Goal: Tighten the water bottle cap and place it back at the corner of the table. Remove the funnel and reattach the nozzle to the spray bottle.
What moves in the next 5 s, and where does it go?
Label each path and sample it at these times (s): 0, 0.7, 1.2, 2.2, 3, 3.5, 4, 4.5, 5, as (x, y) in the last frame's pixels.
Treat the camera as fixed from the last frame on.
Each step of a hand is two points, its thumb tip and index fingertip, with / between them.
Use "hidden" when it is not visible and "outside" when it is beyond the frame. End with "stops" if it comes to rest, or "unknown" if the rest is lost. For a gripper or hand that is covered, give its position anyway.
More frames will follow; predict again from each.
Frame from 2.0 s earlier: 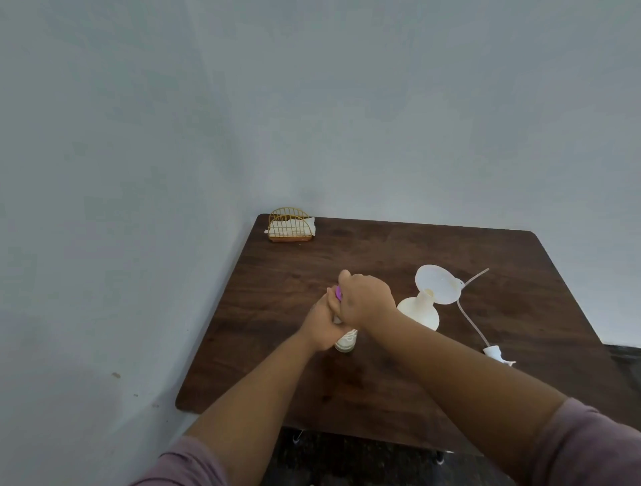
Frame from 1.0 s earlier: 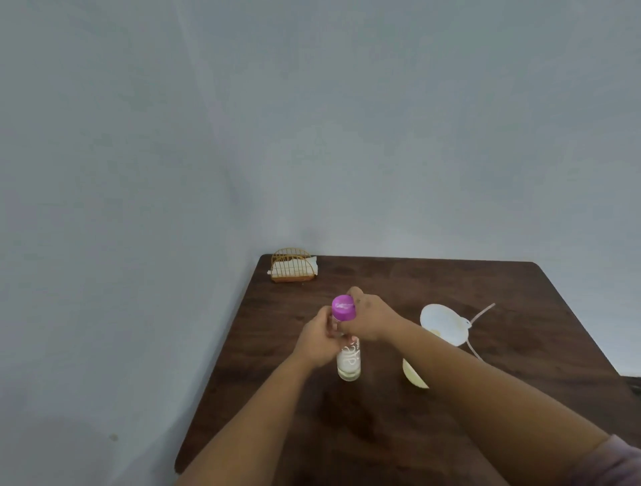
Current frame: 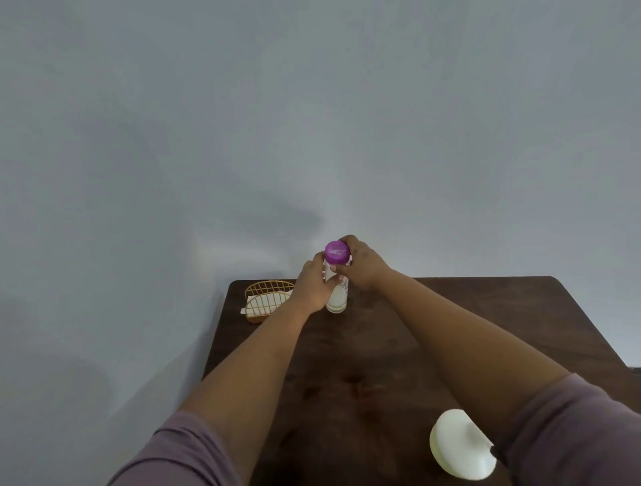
white plastic funnel: (509, 427) (509, 427) (509, 427) (509, 427) (513, 417) (506, 417) (503, 419) (500, 415) (526, 393)
left hand: (342, 277)/(330, 254) (340, 274)/(329, 249) (339, 274)/(324, 245) (455, 390)/(438, 363) (469, 441)/(467, 410) (496, 432)/(465, 412) (491, 434)/(463, 410) (495, 434)/(466, 408) (505, 445)/(475, 409)
right hand: (330, 266)/(338, 244) (336, 269)/(342, 243) (343, 272)/(351, 238) (499, 358)/(493, 349) (539, 422)/(523, 386) (527, 418)/(514, 381) (526, 422)/(513, 383) (526, 417)/(516, 381) (552, 403)/(540, 375)

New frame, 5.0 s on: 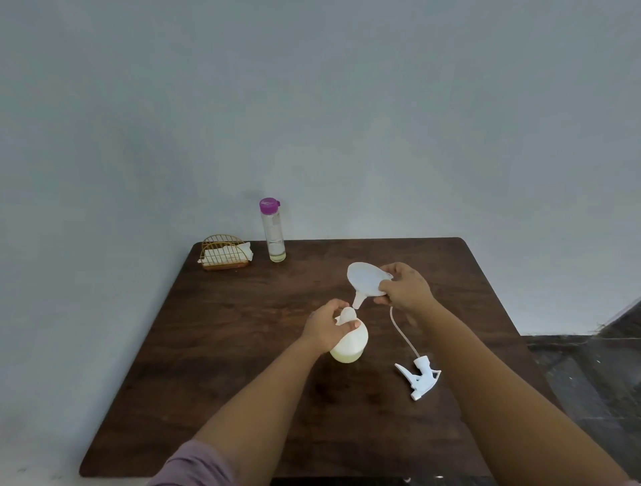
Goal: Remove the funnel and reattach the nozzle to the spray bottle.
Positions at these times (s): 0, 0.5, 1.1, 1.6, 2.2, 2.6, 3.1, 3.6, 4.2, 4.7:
white plastic funnel: (368, 281) (335, 253) (317, 228) (315, 247) (314, 252) stops
white spray nozzle with tube: (422, 379) (422, 379) (422, 379) (422, 379) (422, 379) (422, 379) (422, 379) (413, 380) (415, 362) (436, 366)
left hand: (359, 321)/(347, 305) (324, 243)/(326, 250) (303, 233)/(307, 226) (311, 257)/(308, 243) (309, 260)/(302, 243) (316, 268)/(311, 256) (325, 298)/(324, 293) (330, 330)/(315, 315) (348, 336)/(325, 310) (328, 302)/(302, 268)
right hand: (382, 286)/(381, 271) (355, 241)/(352, 248) (332, 227)/(329, 227) (330, 245)/(327, 242) (327, 253)/(328, 245) (338, 258)/(340, 248) (408, 342)/(418, 330) (402, 393)/(412, 376) (404, 368)/(414, 366) (419, 372)/(415, 364)

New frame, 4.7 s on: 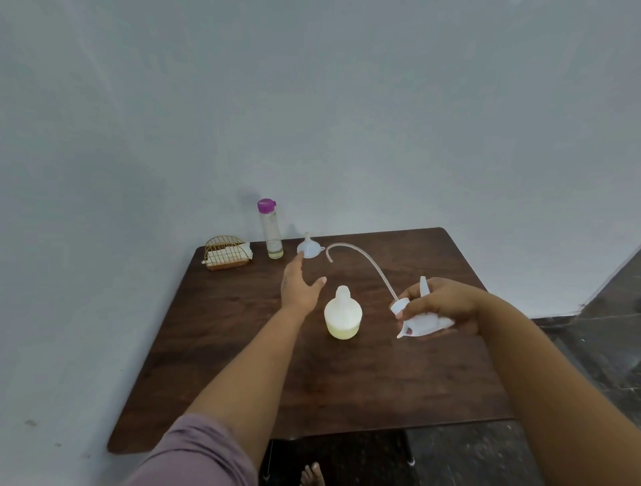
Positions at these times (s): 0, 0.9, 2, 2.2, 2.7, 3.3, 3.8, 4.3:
white spray nozzle with tube: (418, 318) (428, 328) (343, 250) (336, 252) (339, 271) (341, 277) (339, 276) (346, 278)
translucent spray bottle body: (343, 315) (343, 315) (346, 318) (347, 319) (348, 322) (348, 329) stops
left hand: (324, 278)/(300, 251) (338, 282)/(341, 280) (341, 306)/(336, 294) (345, 296)/(341, 281) (343, 298)/(344, 286) (343, 303)/(344, 290) (344, 296)/(345, 287) (340, 299)/(345, 288)
right hand: (401, 317)/(399, 314) (408, 324)/(407, 326) (353, 257)/(353, 240) (336, 262)/(341, 246) (341, 280)/(344, 279) (332, 290)/(344, 285) (337, 293)/(339, 275) (336, 294)/(348, 291)

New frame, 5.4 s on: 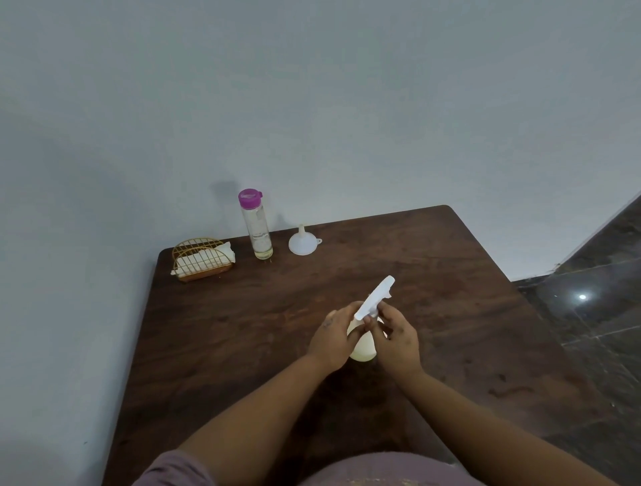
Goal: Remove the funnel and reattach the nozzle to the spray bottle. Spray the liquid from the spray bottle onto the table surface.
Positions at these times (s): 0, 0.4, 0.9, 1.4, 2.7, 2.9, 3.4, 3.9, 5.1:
white spray nozzle with tube: (375, 300) (376, 300) (376, 301) (378, 301) (374, 303) (375, 308) (374, 306) (376, 315) (409, 369)
translucent spray bottle body: (364, 343) (363, 343) (364, 344) (366, 342) (366, 349) (367, 351) (364, 346) (366, 361) (474, 451)
left hand: (363, 322)/(365, 303) (364, 324)/(368, 305) (365, 326)/(369, 309) (366, 325)/(360, 311) (379, 335)/(374, 313) (376, 338)/(378, 315) (378, 337)/(362, 317) (384, 375)/(373, 324) (502, 468)/(454, 414)
right hand: (367, 319)/(370, 310) (359, 320)/(386, 299) (353, 319)/(374, 312) (361, 316)/(372, 320) (365, 323)/(362, 311) (367, 326)/(365, 318) (368, 324)/(370, 323) (354, 328)/(369, 304) (398, 393)/(410, 381)

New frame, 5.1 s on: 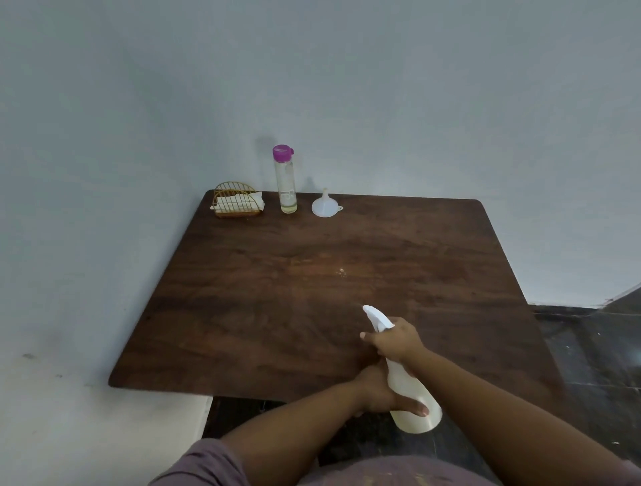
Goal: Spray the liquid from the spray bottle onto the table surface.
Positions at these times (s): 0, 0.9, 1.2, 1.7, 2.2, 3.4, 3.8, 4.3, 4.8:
white spray nozzle with tube: (378, 319) (435, 352) (454, 349) (433, 326) (422, 281) (385, 159) (381, 161) (378, 156) (378, 156)
translucent spray bottle body: (413, 397) (454, 445) (469, 444) (457, 413) (419, 353) (375, 191) stops
left hand: (430, 412)/(409, 369) (468, 463)/(454, 409) (482, 460)/(472, 407) (470, 432)/(457, 380) (427, 372)/(422, 321) (368, 200)/(369, 173) (368, 197)/(369, 180) (367, 195)/(359, 178) (321, 219)/(310, 203)
right hand: (361, 333)/(376, 330) (422, 363)/(427, 372) (433, 355)/(445, 362) (412, 336)/(427, 346) (392, 294)/(415, 275) (366, 201)/(380, 178) (371, 203)/(383, 180) (384, 203)/(389, 190) (336, 220)/(339, 207)

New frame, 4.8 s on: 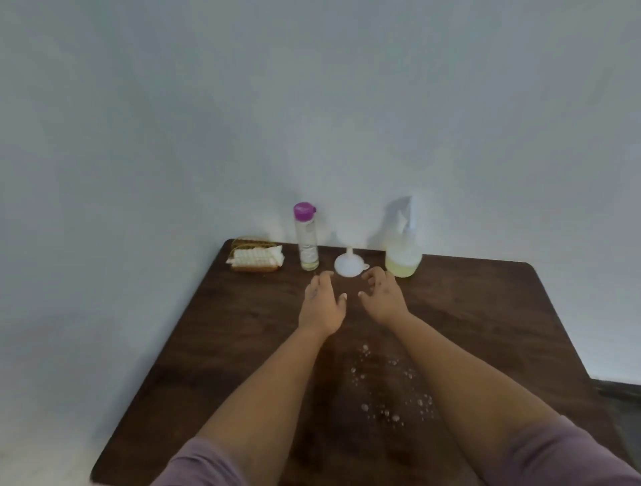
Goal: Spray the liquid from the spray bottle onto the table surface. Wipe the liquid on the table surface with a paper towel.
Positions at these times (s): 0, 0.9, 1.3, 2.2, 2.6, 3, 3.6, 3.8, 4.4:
white paper towel: hidden (260, 254) (259, 249) (250, 220) (267, 250) (345, 338) (426, 404) (422, 393) (382, 341)
left hand: (343, 293)/(331, 272) (229, 262)/(223, 248) (234, 252)/(233, 240) (242, 255)/(234, 241) (244, 248)/(256, 254) (326, 330)/(322, 321) (331, 385)/(324, 360) (319, 398)/(302, 364) (317, 417)/(307, 353)
right hand: (361, 293)/(365, 278) (274, 248)/(282, 245) (271, 241)/(271, 242) (266, 209)/(257, 201) (281, 233)/(283, 236) (379, 335)/(378, 344) (442, 414)/(445, 382) (405, 424)/(428, 390) (388, 359)/(381, 340)

